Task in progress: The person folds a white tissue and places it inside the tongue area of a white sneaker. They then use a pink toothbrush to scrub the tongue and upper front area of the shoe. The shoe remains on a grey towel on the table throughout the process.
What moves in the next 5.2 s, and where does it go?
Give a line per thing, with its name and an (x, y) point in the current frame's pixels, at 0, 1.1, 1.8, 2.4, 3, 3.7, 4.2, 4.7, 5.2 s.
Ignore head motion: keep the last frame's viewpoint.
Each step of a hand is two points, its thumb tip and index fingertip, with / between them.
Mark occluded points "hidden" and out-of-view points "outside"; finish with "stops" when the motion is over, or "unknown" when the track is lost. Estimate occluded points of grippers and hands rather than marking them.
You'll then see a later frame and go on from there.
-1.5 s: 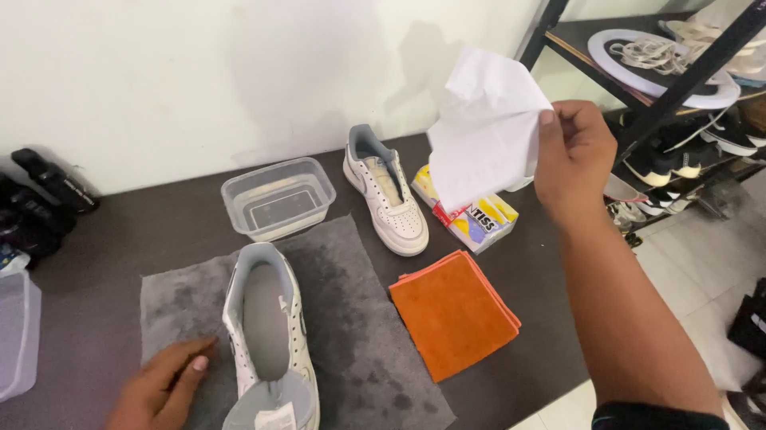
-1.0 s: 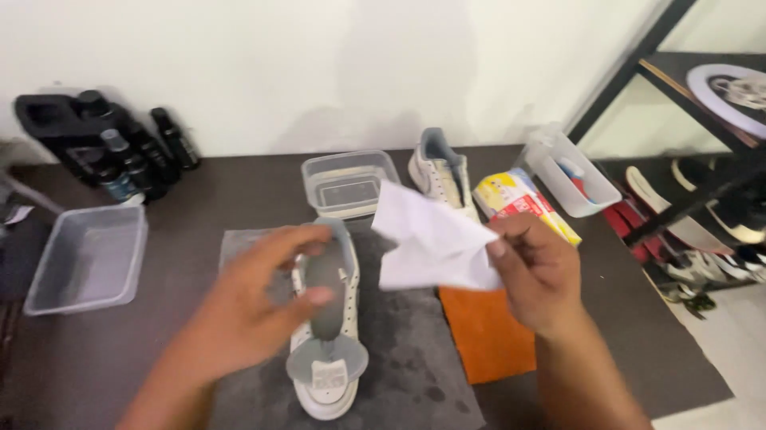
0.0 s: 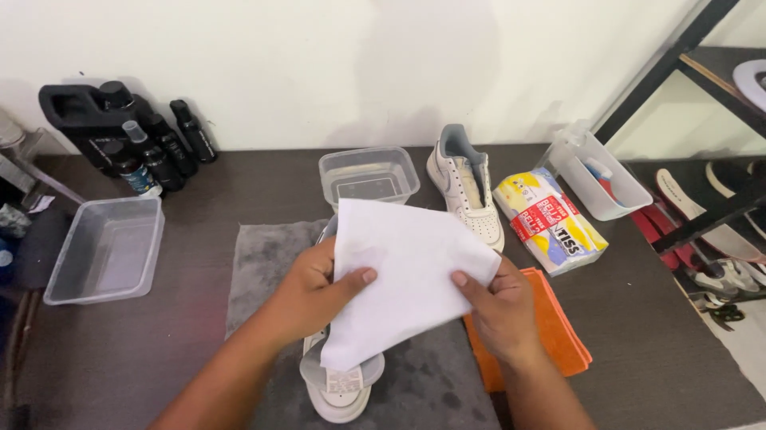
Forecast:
white tissue: (401, 275) (419, 286) (421, 286) (422, 281) (406, 294) (418, 280) (414, 290) (412, 321) (407, 318)
left hand: (373, 272)/(377, 254) (355, 259)/(365, 239) (355, 257)/(362, 242) (348, 247)/(357, 239) (334, 246)/(327, 234) (367, 276)/(368, 257) (378, 288)/(382, 277) (403, 314)/(405, 310) (384, 286)/(380, 282)
right hand: (457, 276)/(459, 253) (492, 278)/(488, 280) (492, 270)/(497, 257) (488, 285)/(497, 274) (476, 315)/(476, 313) (475, 304)/(483, 306) (449, 300)/(466, 288) (416, 314)/(424, 303) (447, 309)/(455, 306)

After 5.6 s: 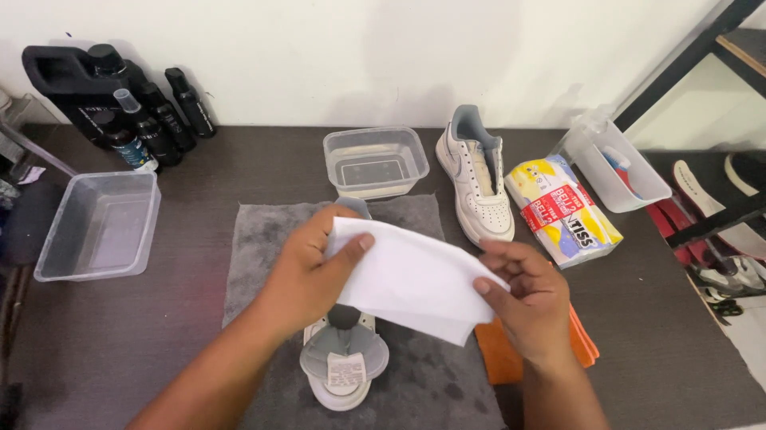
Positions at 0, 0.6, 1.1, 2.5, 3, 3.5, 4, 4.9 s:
white tissue: (415, 279) (412, 284) (407, 280) (411, 289) (415, 298) (406, 287) (405, 283) (407, 276)
left hand: (364, 237)/(365, 238) (399, 275)/(423, 237) (391, 282)/(411, 231) (395, 290)/(405, 228) (406, 280)/(376, 306) (398, 270)/(416, 288) (392, 268)/(419, 273) (385, 267)/(409, 242)
right hand: (476, 282)/(487, 245) (394, 328)/(416, 282) (439, 302)/(423, 286) (446, 287)/(431, 283) (458, 304)/(448, 295) (410, 326)/(409, 316) (400, 331)/(399, 322) (393, 324)/(396, 315)

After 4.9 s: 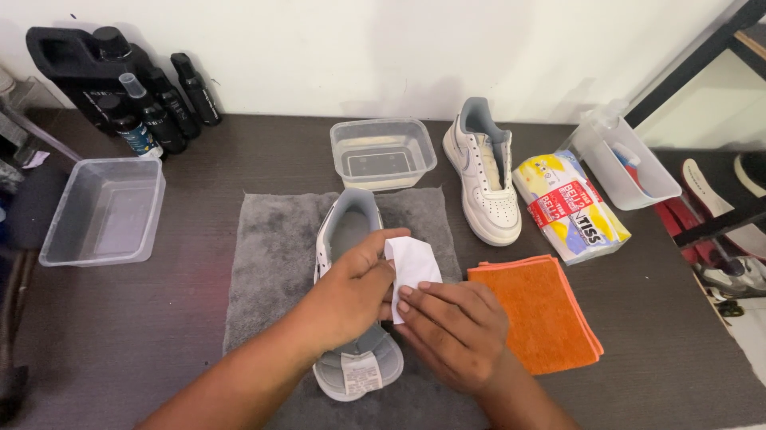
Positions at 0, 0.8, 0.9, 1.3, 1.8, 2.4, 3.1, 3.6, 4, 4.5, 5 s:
white tissue: (412, 271) (460, 321) (460, 309) (442, 299) (433, 295) (410, 253) (469, 296) (452, 287) (479, 283) (465, 251) (435, 226)
left hand: (390, 262)/(414, 237) (424, 335)/(436, 267) (428, 348)/(440, 278) (416, 272)/(373, 300) (422, 279)/(424, 275) (380, 212)/(383, 206) (456, 287)/(416, 298) (441, 260)/(450, 269) (449, 258)/(457, 272) (381, 237)/(386, 248) (352, 221)/(356, 221)
right hand: (398, 319)/(401, 310) (509, 279)/(497, 275) (506, 274)/(492, 272) (503, 268)/(487, 268) (452, 281)/(463, 242) (409, 310)/(419, 296) (447, 310)/(449, 237) (496, 253)/(496, 236) (516, 233)/(512, 237) (546, 207)/(543, 215) (509, 220)/(512, 208)

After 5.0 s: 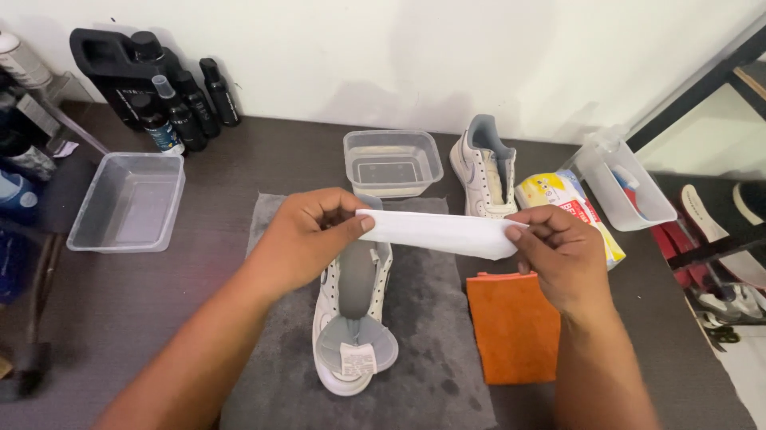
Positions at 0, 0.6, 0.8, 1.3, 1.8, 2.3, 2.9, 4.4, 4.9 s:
white tissue: (440, 233) (426, 252) (420, 245) (414, 198) (390, 232) (398, 246) (433, 259) (487, 255) (437, 178)
left hand: (364, 223)/(368, 224) (376, 233)/(379, 226) (376, 238)/(379, 226) (359, 198)/(365, 190) (344, 200)/(349, 209) (392, 266)/(403, 253) (416, 249)/(413, 244) (442, 265)/(435, 267) (373, 145)/(379, 147)
right hand: (510, 231)/(513, 220) (492, 236)/(491, 220) (486, 240)/(490, 217) (492, 212)/(492, 205) (449, 244)/(451, 255) (432, 292)/(421, 244) (460, 248)/(459, 239) (540, 212)/(550, 218) (495, 176)/(495, 177)

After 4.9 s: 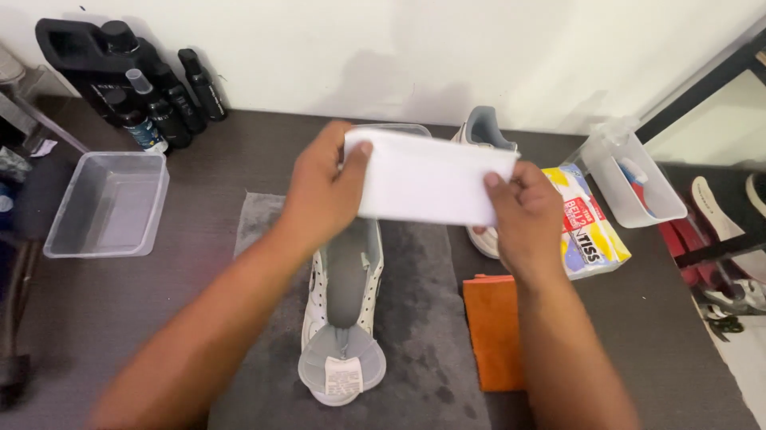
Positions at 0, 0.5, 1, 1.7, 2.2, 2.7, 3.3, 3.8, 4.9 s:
white tissue: (429, 179) (394, 134) (386, 147) (387, 149) (385, 151) (384, 152) (381, 159) stops
left hand: (358, 145)/(365, 146) (343, 109)/(337, 107) (347, 130)/(338, 123) (348, 134)/(342, 129) (346, 138)/(340, 134) (346, 135)/(341, 134) (345, 133)/(340, 139) (346, 136)/(340, 141) (338, 132)/(331, 129)
right hand: (491, 176)/(491, 176) (443, 128)/(447, 129) (431, 131)/(435, 133) (429, 127)/(431, 128) (423, 129)/(426, 130) (420, 134)/(426, 132) (417, 146)/(424, 142) (413, 147)/(422, 143) (413, 153)/(417, 151)

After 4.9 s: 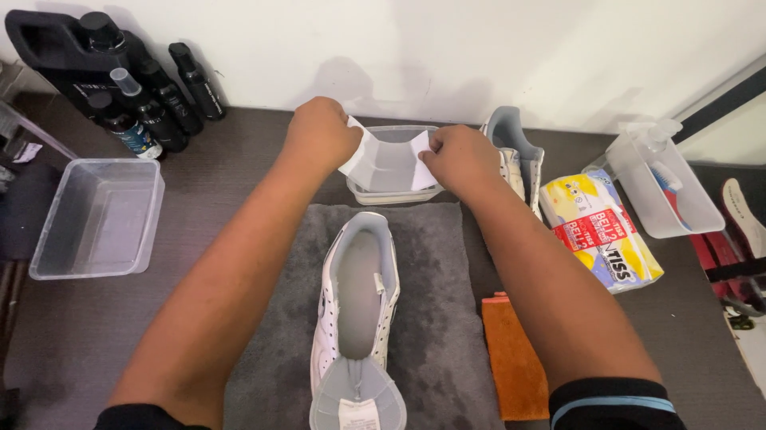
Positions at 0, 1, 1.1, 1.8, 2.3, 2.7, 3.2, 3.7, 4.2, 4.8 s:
white tissue: (388, 164) (404, 165) (404, 164) (410, 161) (415, 149) (414, 144) (413, 148) (412, 137) (415, 133) (422, 129)
left hand: (346, 134)/(339, 130) (361, 147)/(355, 144) (361, 148)/(356, 147) (361, 141)/(359, 141) (362, 133)/(356, 129) (355, 126)/(358, 126) (351, 123)/(358, 131) (347, 119)/(355, 130) (346, 116)/(356, 127) (356, 111)/(363, 122)
right hand: (428, 158)/(433, 155) (449, 147)/(453, 145) (451, 144)/(455, 143) (452, 142)/(457, 139) (469, 145)/(477, 140) (468, 146)/(469, 143) (467, 135)/(468, 142) (474, 127)/(472, 133) (476, 123)/(475, 127) (486, 119)/(484, 124)

